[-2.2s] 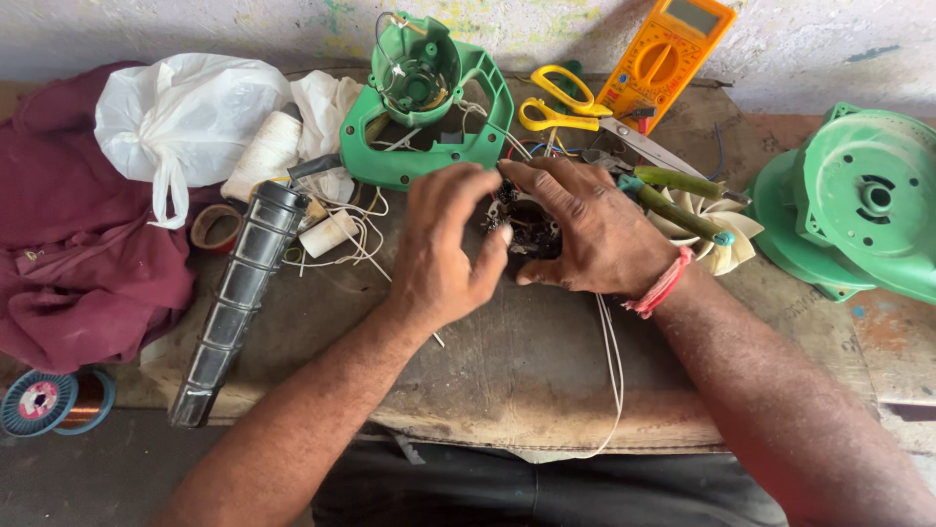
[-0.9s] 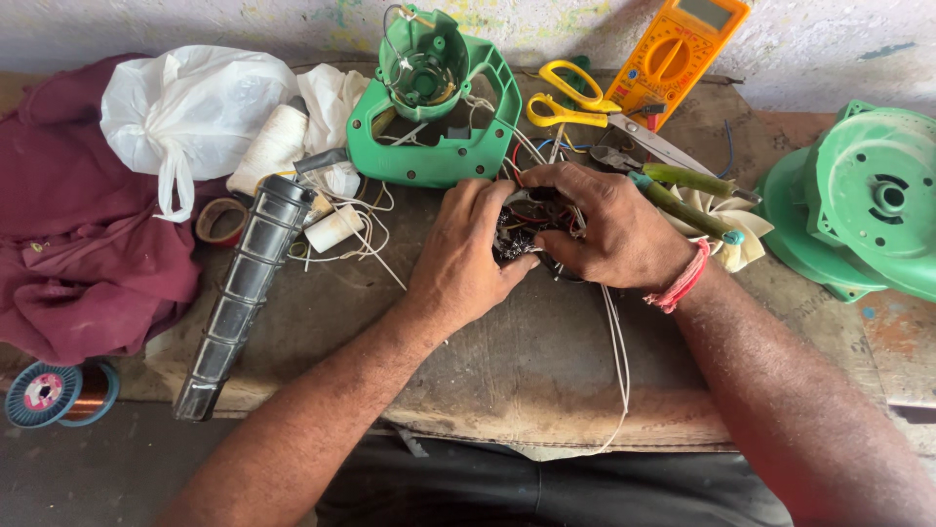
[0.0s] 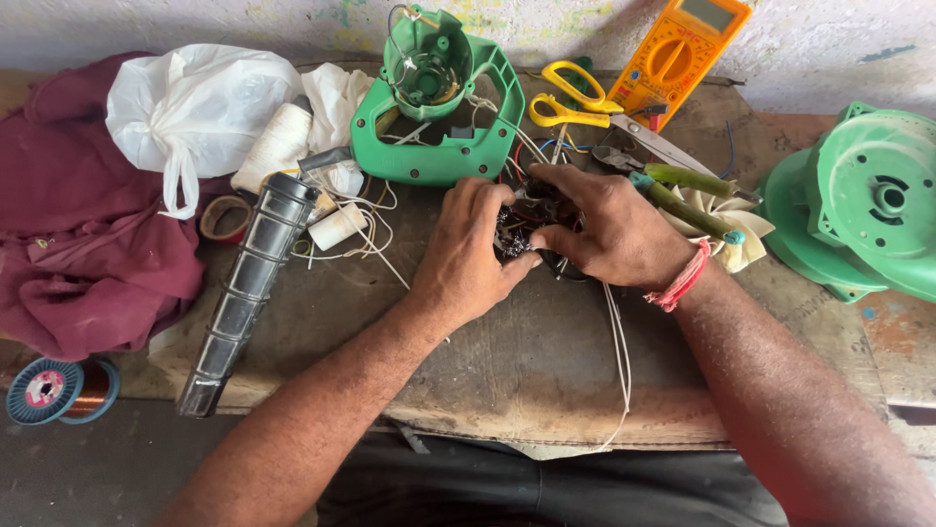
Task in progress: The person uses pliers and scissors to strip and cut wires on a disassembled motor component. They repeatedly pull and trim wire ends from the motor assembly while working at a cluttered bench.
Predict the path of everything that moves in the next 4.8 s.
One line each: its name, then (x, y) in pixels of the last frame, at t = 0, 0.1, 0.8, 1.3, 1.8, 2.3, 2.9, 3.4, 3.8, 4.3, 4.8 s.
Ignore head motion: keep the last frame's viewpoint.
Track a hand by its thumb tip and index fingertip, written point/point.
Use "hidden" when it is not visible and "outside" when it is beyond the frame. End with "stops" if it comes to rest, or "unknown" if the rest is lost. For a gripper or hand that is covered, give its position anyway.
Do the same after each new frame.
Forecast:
metal motor stator with dark wire windings: (529, 227) (529, 227) (523, 227) (519, 225) (523, 220) (525, 213) (536, 151) (535, 151) (517, 144) (479, 139) (508, 118)
green-handled pliers: (663, 189) (663, 189) (663, 189) (663, 189) (663, 189) (663, 189) (714, 99) (661, 134) (613, 182) (573, 211) (577, 203)
left hand: (535, 261)/(512, 198) (535, 261)/(510, 200) (536, 263)/(508, 205) (534, 259)/(508, 201) (539, 256)/(511, 200) (535, 248)/(509, 173) (538, 190)/(504, 63) (527, 152)/(505, 56) (492, 126)/(479, 57) (459, 70)/(481, 104) (512, 33)/(500, 94)
right hand: (538, 243)/(533, 164) (540, 236)/(533, 167) (547, 224)/(532, 170) (543, 219)/(526, 172) (566, 194)/(581, 141) (667, 220)/(689, 189) (729, 153)/(698, 144) (668, 207)/(640, 185) (636, 234)/(593, 210) (601, 254)/(566, 233) (591, 250)/(567, 230)

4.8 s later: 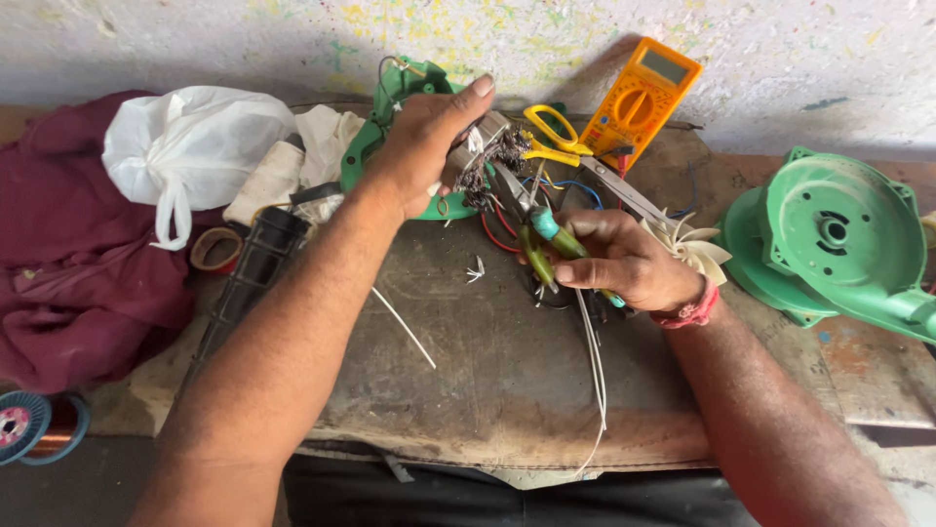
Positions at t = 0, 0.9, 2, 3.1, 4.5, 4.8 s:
left hand: (481, 86)/(472, 137) (461, 86)/(480, 156) (484, 131)/(495, 95) (461, 112)/(497, 141) (481, 132)/(489, 130) (482, 128)/(490, 129)
right hand: (557, 277)/(536, 259) (534, 276)/(528, 261) (505, 294)/(520, 270) (544, 278)/(518, 247) (548, 271)/(514, 241) (531, 277)/(519, 248)

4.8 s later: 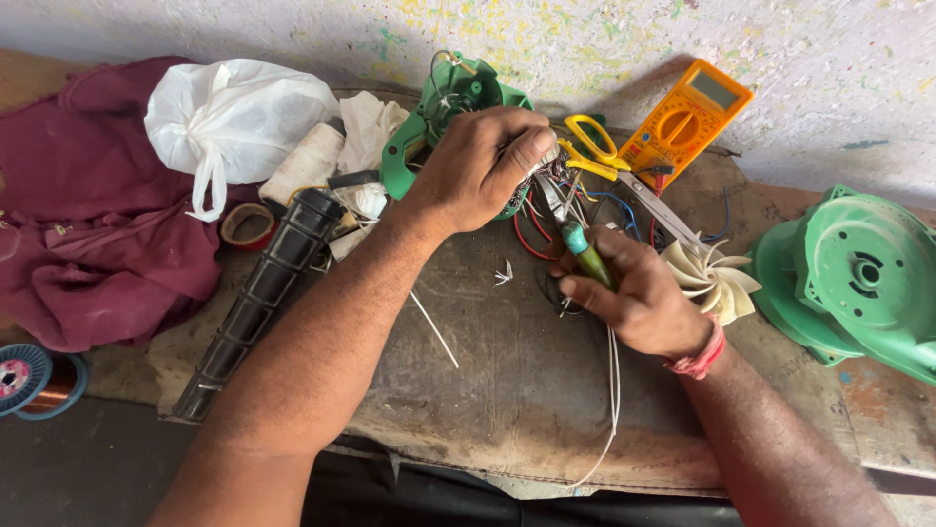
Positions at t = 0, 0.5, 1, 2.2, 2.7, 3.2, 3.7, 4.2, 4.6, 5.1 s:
metal motor stator with dark wire windings: (524, 165) (538, 161) (551, 177) (532, 152) (533, 158) (536, 159) (545, 169) (554, 178) (546, 165) (550, 171)
left hand: (546, 134)/(547, 136) (543, 141)/(553, 112) (533, 119)/(572, 147) (510, 111)/(553, 113) (529, 121)/(554, 120) (532, 121)/(554, 121) (536, 126)/(566, 131) (536, 112)/(566, 149) (540, 122)/(571, 128) (531, 119)/(572, 143)
right hand: (569, 287)/(559, 257) (556, 308)/(563, 280) (552, 297)/(566, 271) (591, 317)/(546, 275) (577, 314)/(544, 269) (562, 291)/(549, 277) (549, 294)/(560, 294) (554, 282)/(561, 275) (567, 284)/(552, 265) (556, 289)/(558, 286)

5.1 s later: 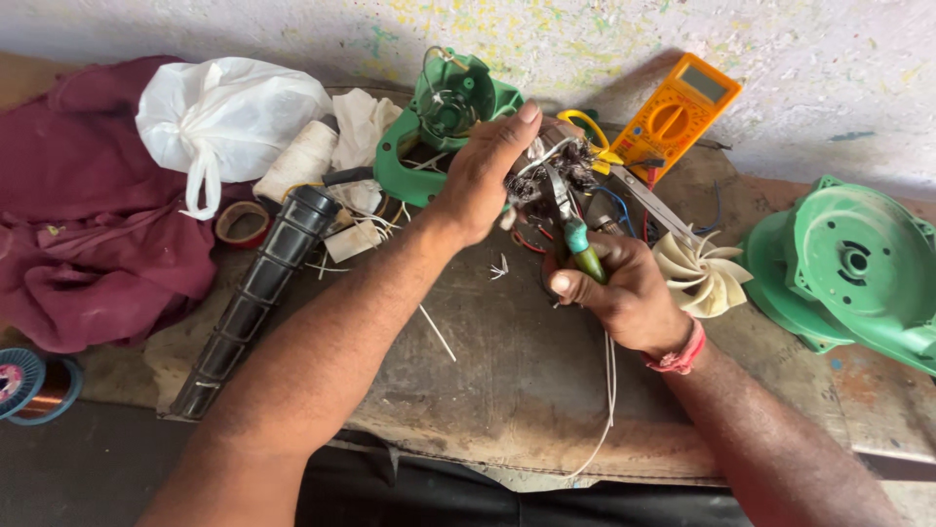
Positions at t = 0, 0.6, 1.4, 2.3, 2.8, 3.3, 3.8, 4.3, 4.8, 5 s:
metal motor stator with dark wire windings: (548, 165) (547, 181) (534, 152) (576, 219) (594, 238) (592, 244) (591, 245) (596, 243) (595, 243) (588, 233)
green-handled pliers: (573, 234) (598, 262) (764, 152) (644, 223) (698, 222) stops
left hand: (528, 114)/(570, 138) (537, 121)/(590, 152) (485, 90)/(562, 121) (576, 165)/(601, 185) (598, 185)/(617, 209) (596, 186)/(606, 219) (597, 187)/(602, 221) (603, 188)/(613, 220) (601, 194)/(608, 220) (596, 180)/(603, 220)
right hand: (555, 283)/(557, 280) (627, 283)/(592, 299) (734, 205)/(740, 176) (604, 244)/(627, 192) (598, 237)/(616, 207) (612, 234)/(615, 212) (612, 229)/(619, 220) (627, 228)/(633, 193) (626, 212)/(642, 198) (624, 215)/(642, 178)

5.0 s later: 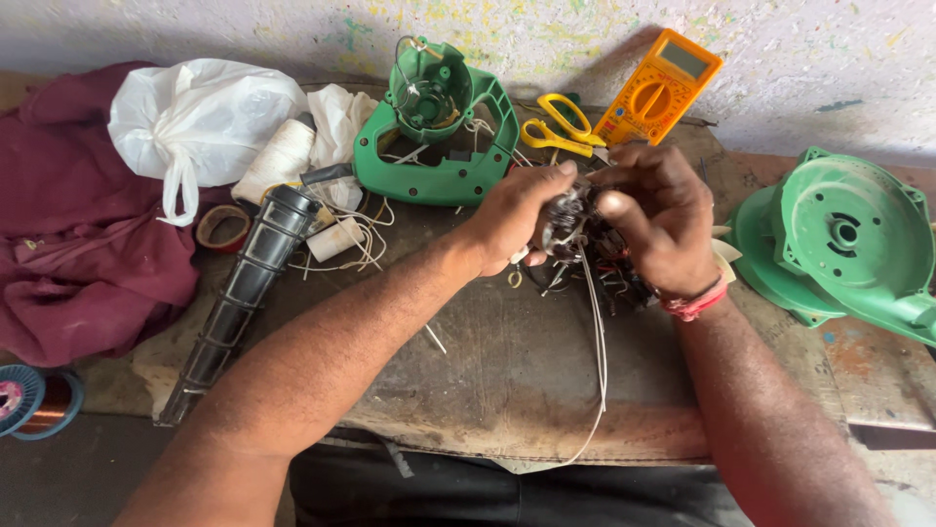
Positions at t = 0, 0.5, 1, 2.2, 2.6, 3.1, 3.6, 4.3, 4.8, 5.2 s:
metal motor stator with dark wire windings: (565, 217) (570, 216) (590, 201) (582, 209) (583, 210) (576, 207) (572, 213) (577, 200) (568, 204) (558, 213)
left hand: (569, 163)/(579, 203) (556, 150)/(588, 175) (528, 129)/(558, 154) (572, 175)/(545, 169) (568, 164)/(544, 170) (560, 159)/(540, 176) (559, 187)/(526, 188) (589, 245)/(598, 163) (567, 180)/(571, 134) (569, 181)/(575, 152)
right hand: (599, 197)/(615, 158) (540, 273)/(573, 161) (556, 252)/(594, 161) (543, 234)/(593, 165) (542, 234)/(596, 166) (541, 250)/(598, 164) (540, 263)/(584, 170) (618, 217)/(604, 150) (575, 231)/(585, 197) (581, 209)/(584, 205)

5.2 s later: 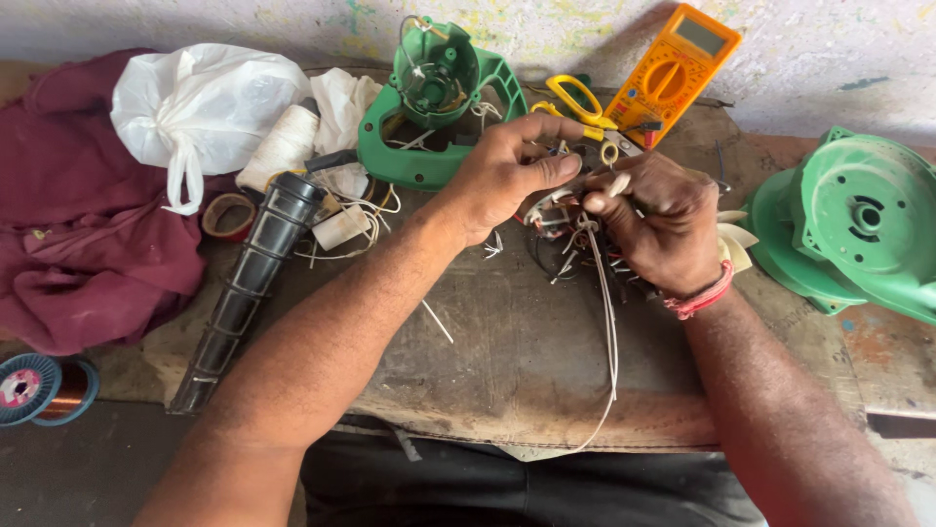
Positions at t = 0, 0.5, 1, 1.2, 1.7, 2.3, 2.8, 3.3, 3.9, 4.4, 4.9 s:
metal motor stator with dark wire windings: (563, 198) (564, 201) (561, 200) (561, 200) (532, 199) (529, 215) (540, 195) (534, 199) (535, 204) stops
yellow-handled scissors: (604, 132) (604, 132) (604, 132) (604, 132) (604, 132) (604, 132) (604, 132) (604, 132) (604, 132) (604, 132) (618, 119)
left hand: (575, 165)/(581, 135) (574, 152)/(583, 138) (580, 159)/(586, 149) (577, 170)/(567, 171) (563, 155)/(555, 155) (539, 178)/(548, 168) (535, 151)/(545, 139) (531, 153)/(545, 166) (528, 158)/(544, 168) (543, 167)/(550, 177) (539, 168)/(549, 176)
right hand: (587, 194)/(590, 189) (610, 180)/(599, 190) (608, 181)/(599, 197) (590, 197)/(593, 205) (619, 179)/(619, 163) (617, 189)/(628, 175) (561, 235)/(570, 222) (562, 239)/(545, 208) (696, 163)/(684, 143) (621, 139)/(629, 127) (633, 129)/(635, 108)

